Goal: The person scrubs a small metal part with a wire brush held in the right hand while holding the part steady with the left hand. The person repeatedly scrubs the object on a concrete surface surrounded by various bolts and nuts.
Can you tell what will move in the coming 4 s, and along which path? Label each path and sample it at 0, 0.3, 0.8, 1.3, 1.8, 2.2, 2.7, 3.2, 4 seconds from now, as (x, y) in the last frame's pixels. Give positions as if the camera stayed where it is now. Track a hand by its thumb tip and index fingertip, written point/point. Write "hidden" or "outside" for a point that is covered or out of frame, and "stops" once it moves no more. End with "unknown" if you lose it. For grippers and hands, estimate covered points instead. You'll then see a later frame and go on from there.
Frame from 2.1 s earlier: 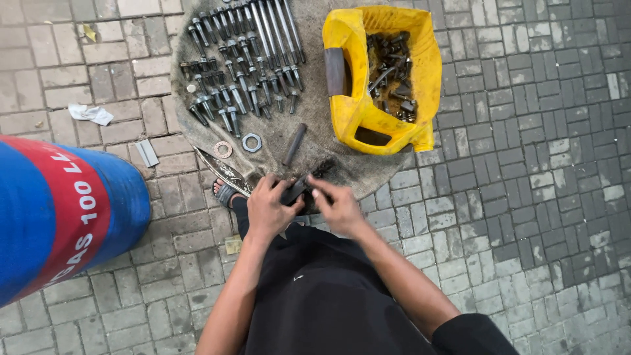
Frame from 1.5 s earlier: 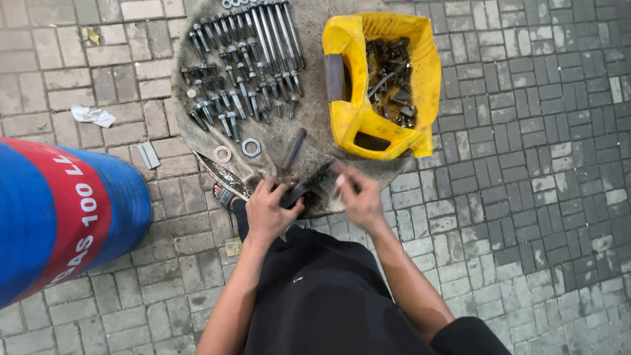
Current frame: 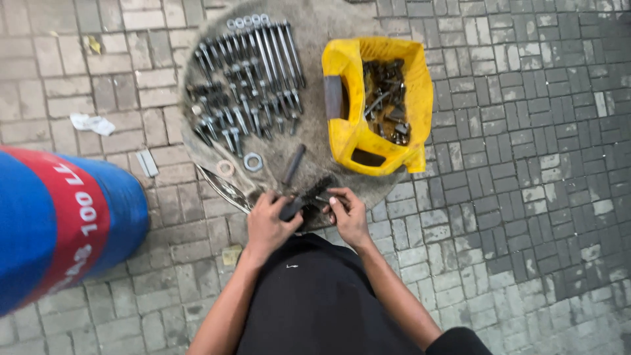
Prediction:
steel flange bolt: (326, 200) (323, 202) (322, 191) (315, 186) (332, 186) (317, 191) (318, 185) (302, 208) (309, 194)
left hand: (301, 215)/(290, 203) (298, 221)/(291, 203) (293, 215)/(279, 201) (294, 211)/(285, 191) (294, 211)/(284, 195) stops
right hand: (333, 199)/(326, 193) (324, 206)/(322, 199) (313, 191)/(314, 183) (306, 189)/(305, 185) (326, 186)/(326, 182) (310, 193)/(309, 189) (313, 184)/(312, 181) (297, 212)/(296, 209) (304, 194)/(305, 192)

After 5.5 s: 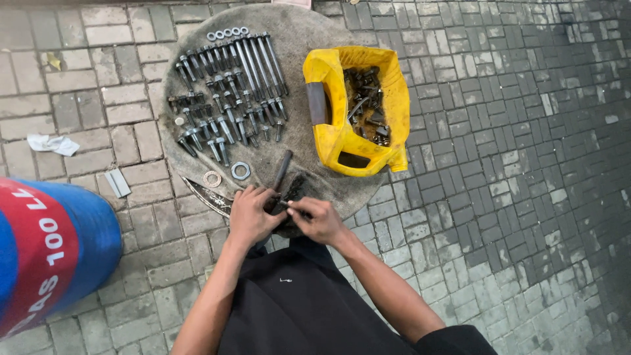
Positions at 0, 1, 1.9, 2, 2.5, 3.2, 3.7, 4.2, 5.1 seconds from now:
steel flange bolt: (294, 207) (295, 205) (294, 203) (300, 199) (305, 189) (289, 210) (311, 181) (293, 200) (287, 200)
right hand: (290, 211)/(289, 209) (291, 208)/(288, 202) (290, 207)/(287, 206) (295, 203)/(294, 202) (297, 192)/(296, 190) (287, 212)/(285, 210) (306, 185)/(306, 183) (294, 203)/(294, 202) (286, 203)/(286, 201)

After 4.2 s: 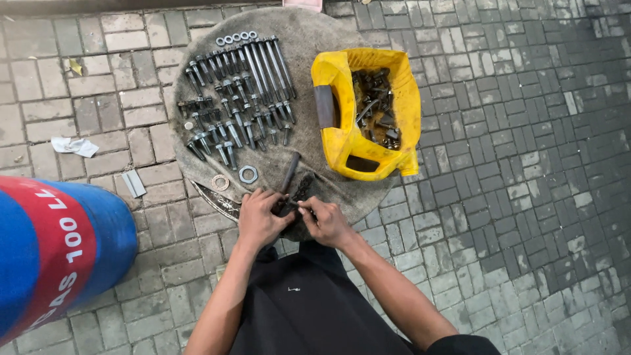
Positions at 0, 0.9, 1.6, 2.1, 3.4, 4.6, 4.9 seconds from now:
steel flange bolt: (301, 205) (295, 205) (302, 212) (323, 186) (324, 183) (316, 195) (316, 200)
right hand: (301, 208)/(302, 207) (293, 208)/(294, 206) (300, 213)/(302, 213) (319, 187)/(319, 188) (320, 187)/(318, 185) (311, 199)/(313, 188) (310, 209)/(310, 199)

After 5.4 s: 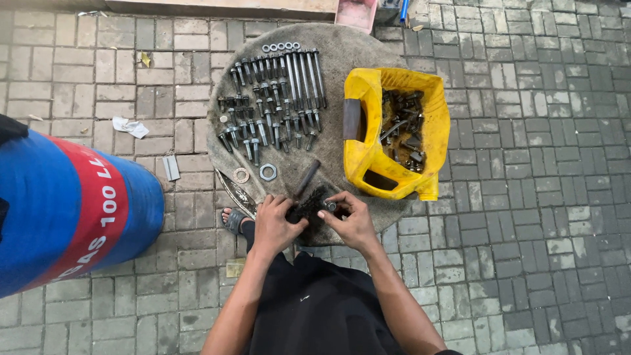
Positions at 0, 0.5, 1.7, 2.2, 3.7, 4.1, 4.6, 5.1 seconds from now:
steel flange bolt: (330, 206) (354, 209) (303, 214) (331, 186) (323, 185) (320, 195) (310, 210) (335, 185)
right hand: (320, 212)/(328, 201) (363, 201)/(352, 203) (292, 213)/(300, 215) (321, 184)/(328, 189) (314, 183)/(319, 189) (311, 191)/(312, 197) (301, 205)/(306, 209) (327, 181)/(329, 186)

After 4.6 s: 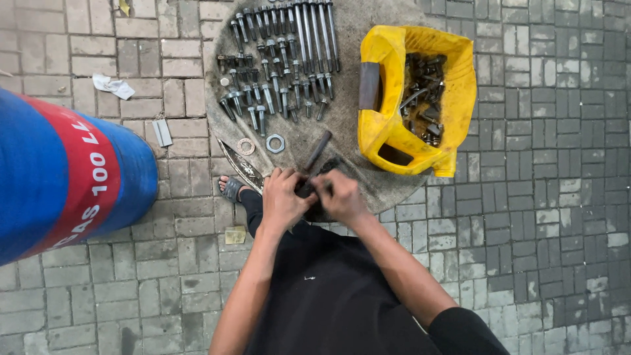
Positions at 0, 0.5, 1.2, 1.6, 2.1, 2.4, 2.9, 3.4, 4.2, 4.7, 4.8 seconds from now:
steel flange bolt: (323, 185) (351, 159) (347, 166) (330, 180) (338, 169) (321, 185) (346, 152) (315, 188) (343, 165) (333, 177) (325, 185)
right hand: (314, 180)/(319, 185) (343, 155)/(344, 160) (336, 159)/(337, 164) (321, 171)/(322, 176) (324, 166)/(330, 171) (313, 184)/(318, 183) (337, 150)/(345, 152) (307, 186)/(312, 187) (335, 159)/(341, 164) (324, 172)/(329, 180) (315, 179)/(321, 188)

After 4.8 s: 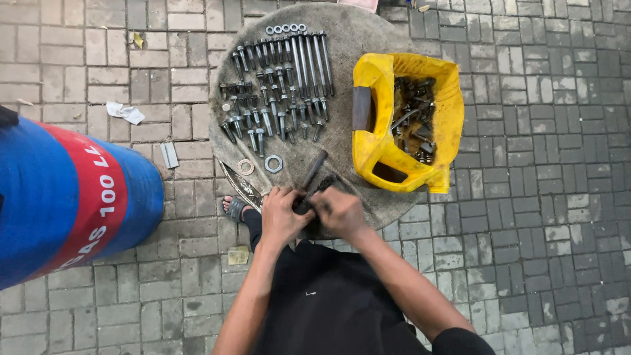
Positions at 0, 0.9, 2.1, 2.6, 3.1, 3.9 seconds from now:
steel flange bolt: (320, 202) (327, 180) (333, 189) (356, 200) (362, 199) (354, 221)
left hand: (314, 213)/(303, 200) (312, 212)/(303, 199) (312, 212)/(301, 200) (314, 213)/(301, 202) (313, 213)/(302, 201) (244, 223)/(243, 226)
right hand: (310, 197)/(317, 205) (317, 177)/(323, 182) (325, 184)/(326, 187) (364, 189)/(357, 191) (366, 188)/(360, 192) (348, 221)/(346, 219)

